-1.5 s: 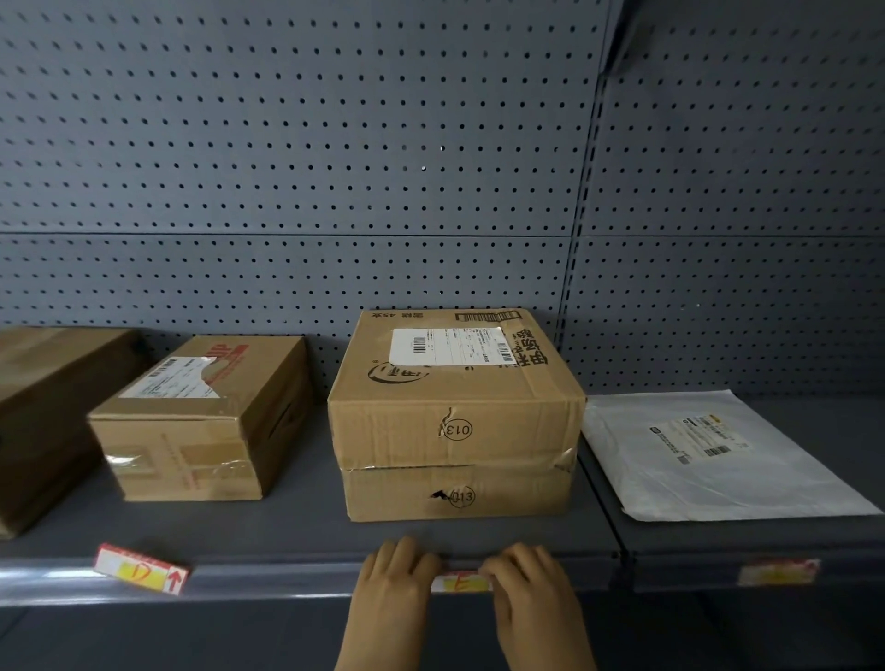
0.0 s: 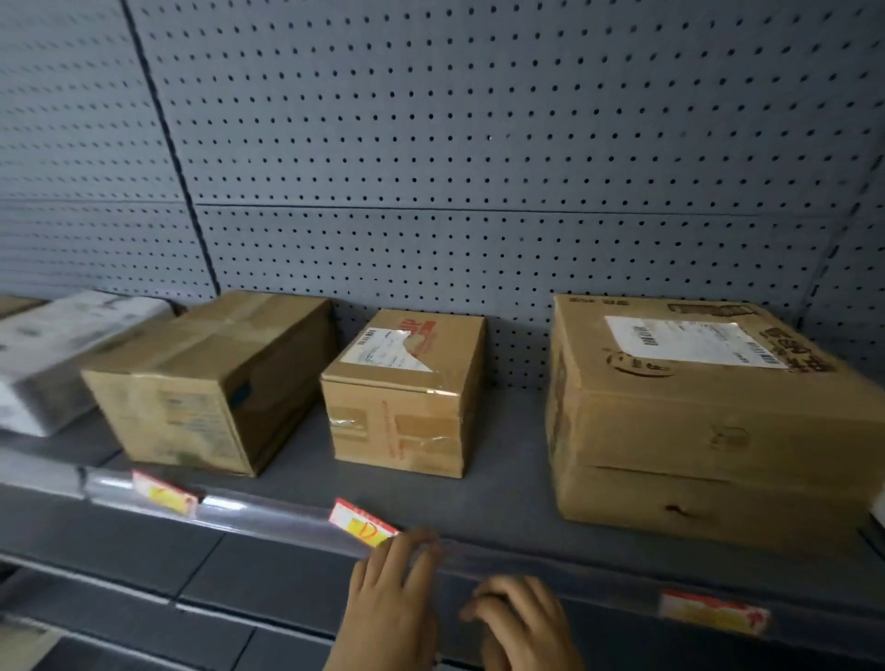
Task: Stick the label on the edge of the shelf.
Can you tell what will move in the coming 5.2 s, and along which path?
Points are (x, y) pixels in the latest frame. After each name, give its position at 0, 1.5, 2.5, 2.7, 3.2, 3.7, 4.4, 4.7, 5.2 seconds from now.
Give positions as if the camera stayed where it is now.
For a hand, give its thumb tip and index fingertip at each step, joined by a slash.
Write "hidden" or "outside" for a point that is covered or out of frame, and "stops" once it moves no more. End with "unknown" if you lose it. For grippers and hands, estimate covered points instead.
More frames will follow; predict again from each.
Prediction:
red and yellow label D: (365, 526) (375, 548) stops
red and yellow label C: (165, 494) (165, 494) (165, 494) (165, 494) (165, 494) (168, 504) (190, 513) stops
left hand: (430, 614)/(458, 551) (335, 536)/(350, 536) (317, 621)/(355, 532) (312, 602)/(345, 537) (116, 479)/(132, 459) (127, 486)/(134, 492) (142, 504)/(149, 502) (118, 510)/(148, 493) (104, 532)/(156, 489)
right hand: (503, 585)/(473, 628) (405, 568)/(393, 554) (399, 609)/(386, 552) (380, 622)/(369, 571) (172, 515)/(183, 517) (193, 514)/(177, 501) (196, 525)/(181, 506) (207, 527)/(193, 505) (184, 542)/(204, 500)

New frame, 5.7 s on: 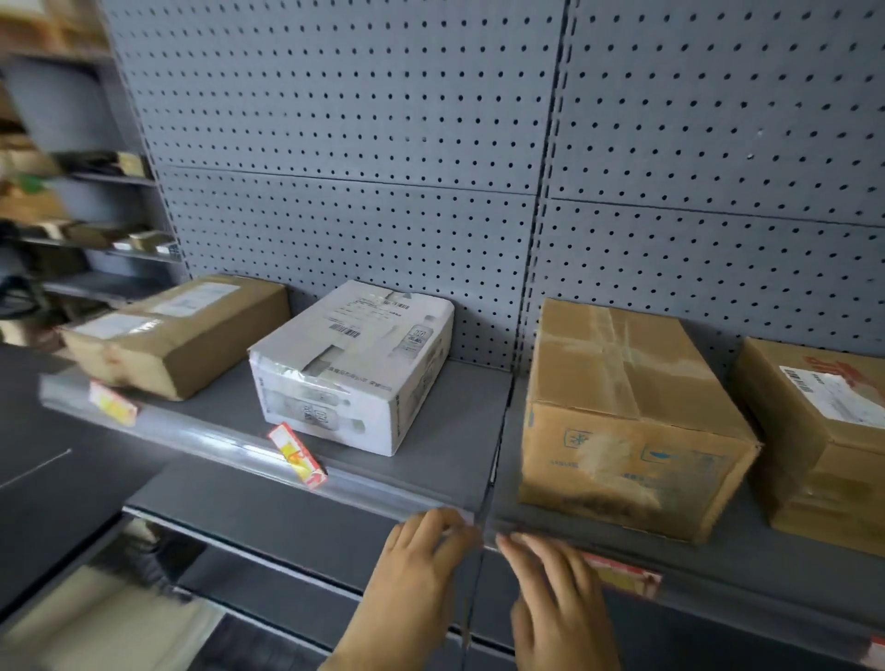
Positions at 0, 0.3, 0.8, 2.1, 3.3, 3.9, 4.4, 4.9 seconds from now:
red and yellow label B: (297, 455) (297, 455) (310, 468) (316, 482) stops
red and yellow label A: (113, 404) (113, 404) (113, 404) (113, 404) (96, 396) (107, 408) (103, 410) (98, 408)
left hand: (444, 571)/(483, 532) (294, 475)/(324, 460) (256, 460)/(280, 453) (278, 473)/(291, 468) (73, 380)/(94, 372) (82, 396)/(99, 390) (76, 397)/(98, 401) (78, 395)/(100, 401)
right hand: (533, 584)/(502, 534) (382, 502)/(372, 499) (304, 463)/(316, 460) (336, 508)/(320, 483) (115, 406)/(120, 404) (144, 443)/(119, 418) stops

